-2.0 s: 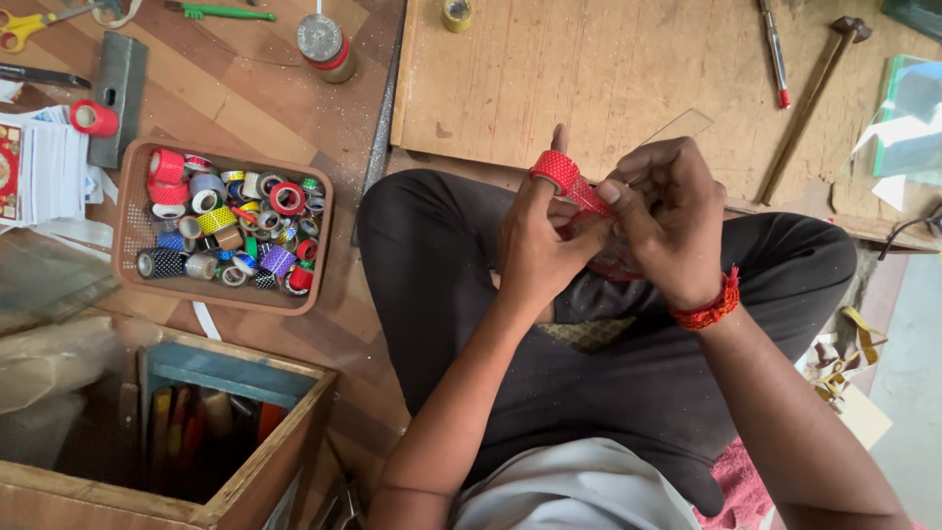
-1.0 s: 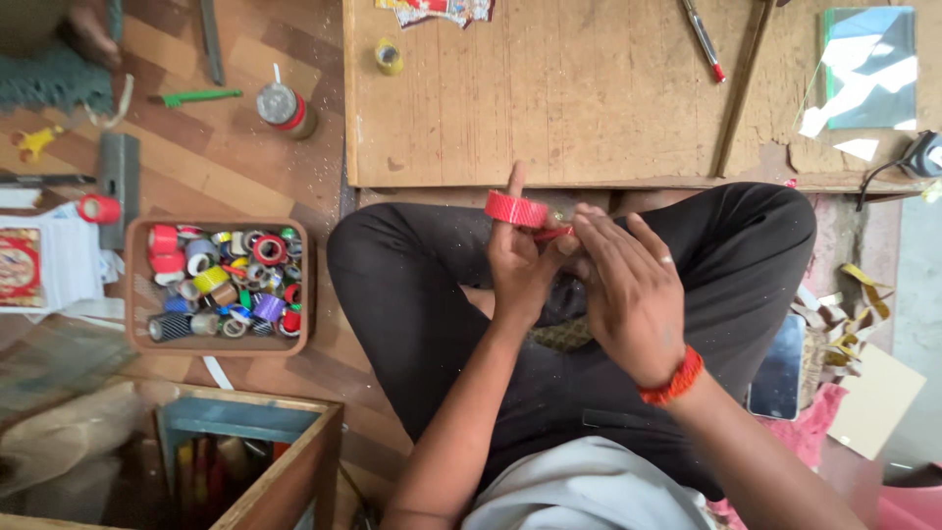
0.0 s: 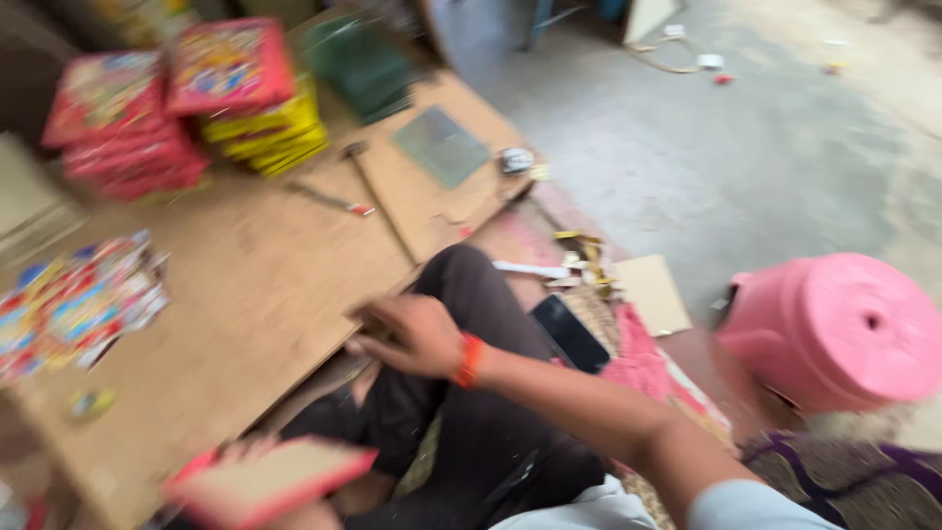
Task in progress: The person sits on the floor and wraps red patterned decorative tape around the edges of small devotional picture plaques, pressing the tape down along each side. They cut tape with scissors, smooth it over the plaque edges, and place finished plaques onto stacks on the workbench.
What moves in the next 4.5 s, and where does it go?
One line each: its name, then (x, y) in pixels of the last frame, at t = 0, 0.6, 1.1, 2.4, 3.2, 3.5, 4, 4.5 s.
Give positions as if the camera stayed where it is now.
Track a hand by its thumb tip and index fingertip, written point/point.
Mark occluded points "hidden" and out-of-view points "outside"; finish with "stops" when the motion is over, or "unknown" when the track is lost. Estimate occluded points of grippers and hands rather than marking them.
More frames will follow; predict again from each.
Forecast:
red polka-dot tape roll: (191, 471) (144, 462) (167, 411) (61, 505) (80, 494) (102, 474) (139, 455) (188, 453)
red-edged picture plaque: (272, 483) outside (229, 495) outside outside outside outside outside
wooden-handled hammer: (383, 213) (417, 310) (455, 418) (454, 471) (459, 484) (414, 336) (337, 348) (337, 348)
left hand: (227, 441)/(226, 441) (116, 467)/(168, 405) (121, 436)/(198, 350) (106, 510)/(161, 527) (143, 498)/(138, 443) (138, 496)/(151, 394) (136, 486)/(173, 379) (191, 455)/(208, 397)
right hand: (355, 344)/(356, 314) (388, 253)/(382, 210) (491, 439)/(455, 404) (514, 469)/(468, 444) (514, 466)/(461, 464) (447, 360)/(422, 331) (378, 487)/(379, 459) (354, 509)/(357, 501)

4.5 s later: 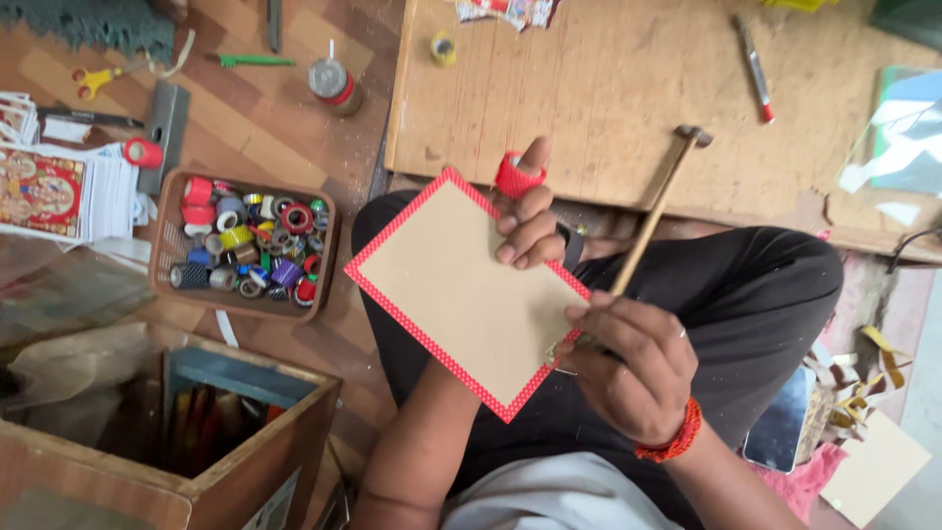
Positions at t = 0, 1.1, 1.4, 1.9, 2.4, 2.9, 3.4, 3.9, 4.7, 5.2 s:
red polka-dot tape roll: (518, 175) (456, 155) (418, 118) (427, 115) (431, 118) (432, 110) stops
red-edged picture plaque: (474, 291) (553, 197) outside outside stops
wooden-handled hammer: (652, 213) (652, 213) (652, 213) (652, 213) (752, 97) (802, 57) stops
plain tan backing board: hidden outside outside outside outside outside outside (576, 151) (563, 172) (567, 168)
left hand: (490, 171)/(547, 144) (490, 163)/(475, 134) (462, 147)/(431, 143) (455, 144)/(431, 130) (472, 137)/(441, 131) (421, 109)/(414, 105) (413, 113)/(419, 108) (499, 132)/(489, 106) outside outside
right hand: (557, 343)/(575, 346) (604, 240)/(603, 217) outside (676, 162)/(694, 142) (737, 135)/(734, 114) outside outside (650, 123)/(656, 99) (596, 224)/(588, 160) (592, 217)/(592, 159)

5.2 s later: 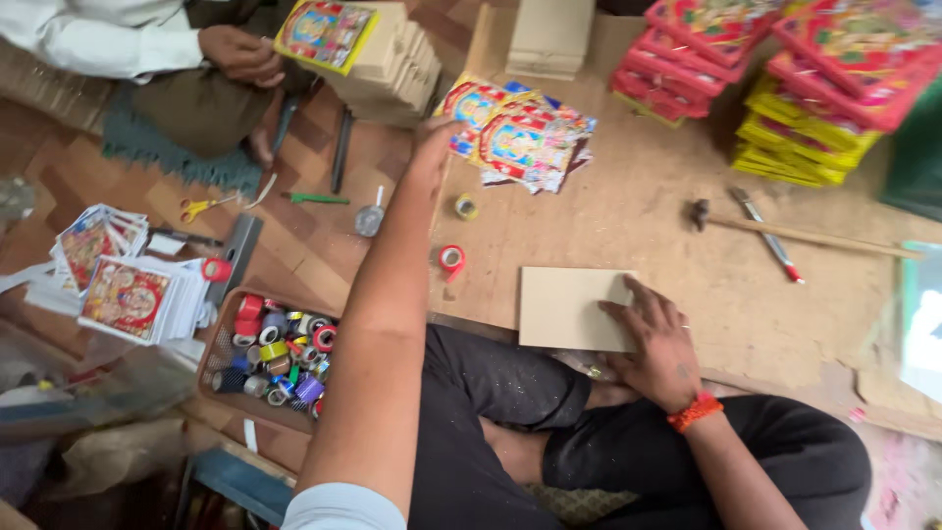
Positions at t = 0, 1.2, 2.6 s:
plain tan backing board: (580, 308) (624, 334) (572, 336)
colourful deity picture print: (473, 105) (577, 297) (575, 297)
left hand: (482, 105)/(483, 100) (568, 299)/(565, 256) (527, 328)/(521, 302)
right hand: (605, 357)/(603, 303) (638, 328)/(654, 297) (617, 356)/(618, 340)

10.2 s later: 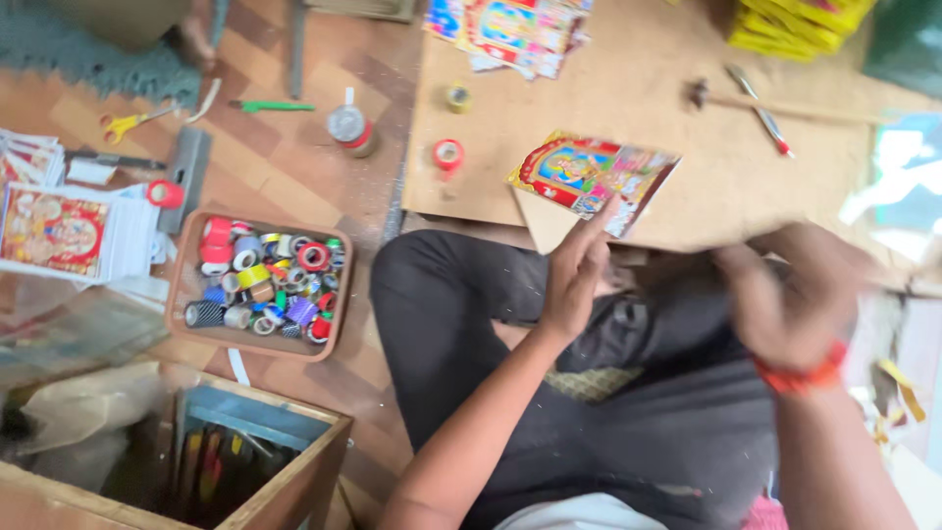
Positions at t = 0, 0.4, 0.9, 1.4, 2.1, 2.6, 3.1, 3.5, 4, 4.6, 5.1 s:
colourful deity picture print: (595, 178) (574, 185) (541, 231) (578, 222) (570, 201) (566, 204) (560, 207) (569, 241) (570, 249) (552, 219) (543, 196)
large black metal scissors: (706, 287) (594, 282) (654, 308) (679, 305) (661, 322) (656, 324) (648, 317) (670, 312) (660, 315) (699, 274) (728, 180)
left hand: (597, 248)/(610, 202) (565, 232)/(584, 208) (563, 283)/(545, 273) (590, 241)/(586, 237) (627, 233)/(605, 208) (622, 234)/(595, 205) (617, 238)/(592, 211) (624, 269)/(597, 242) (622, 277)/(596, 250) (583, 264)/(561, 235) (498, 175)/(493, 168)
right hand: (741, 255)/(747, 262) (619, 304)/(620, 274) (622, 373)/(639, 327) (674, 338)/(649, 319) (629, 371)/(639, 326) (621, 375)/(638, 328) (610, 379)/(630, 335) (632, 364)/(644, 316) (617, 368)/(637, 327) (663, 315)/(690, 278) (667, 232)/(672, 205)

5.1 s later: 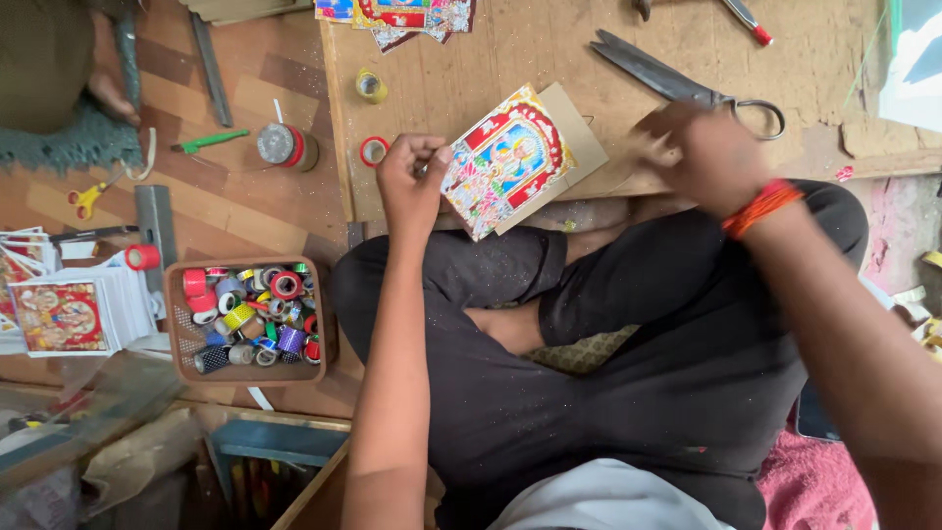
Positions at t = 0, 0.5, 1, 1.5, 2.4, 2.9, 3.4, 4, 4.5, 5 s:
plain tan backing board: (571, 147) (571, 147) (509, 151) (518, 167) (523, 157) (529, 155) (529, 156) (540, 168) stops
colourful deity picture print: (502, 160) (520, 156) (520, 166) (523, 169) (521, 158) (529, 155) (529, 156) (540, 168) stops
clear glass pane: (914, 59) (914, 59) (914, 59) (914, 59) outside (905, 64) (519, 155) (534, 165) stops
left hand: (447, 152)/(440, 145) (529, 236)/(502, 170) (487, 222)/(473, 179) (486, 223)/(475, 189) (481, 207)/(476, 168) (455, 196)/(440, 152) (469, 209)/(459, 167) (478, 190)/(477, 164) (481, 198)/(474, 166) (482, 197)/(472, 164)
right hand: (643, 169)/(643, 137) (638, 210)/(624, 188) (577, 220)/(575, 185) (577, 219)/(576, 197) (820, 102)/(916, 43) (805, 128)/(877, 33) (571, 223)/(540, 153) (614, 178)/(609, 167) (597, 206)/(595, 175) (581, 229)/(590, 186)

